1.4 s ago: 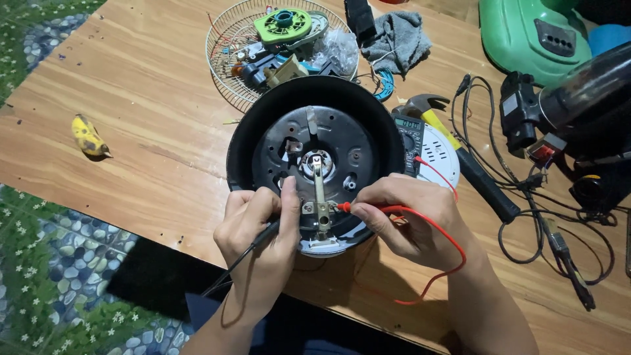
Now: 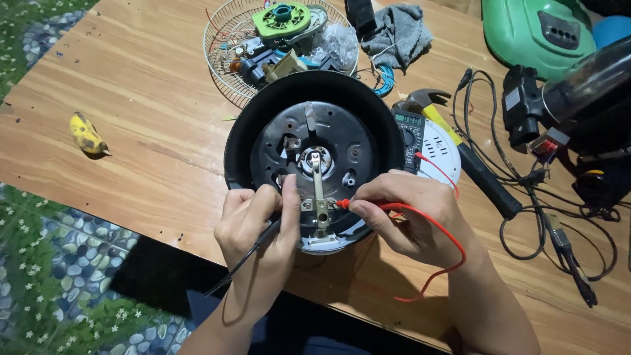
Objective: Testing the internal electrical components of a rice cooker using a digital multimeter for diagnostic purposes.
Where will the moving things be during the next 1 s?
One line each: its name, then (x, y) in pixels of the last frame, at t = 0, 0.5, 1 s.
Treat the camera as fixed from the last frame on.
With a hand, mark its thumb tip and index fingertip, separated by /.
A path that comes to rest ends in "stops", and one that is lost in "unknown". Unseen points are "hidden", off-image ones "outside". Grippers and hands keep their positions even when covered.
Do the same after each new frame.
left hand: (294, 186)/(293, 204) (295, 193)/(290, 226) (297, 192)/(291, 222)

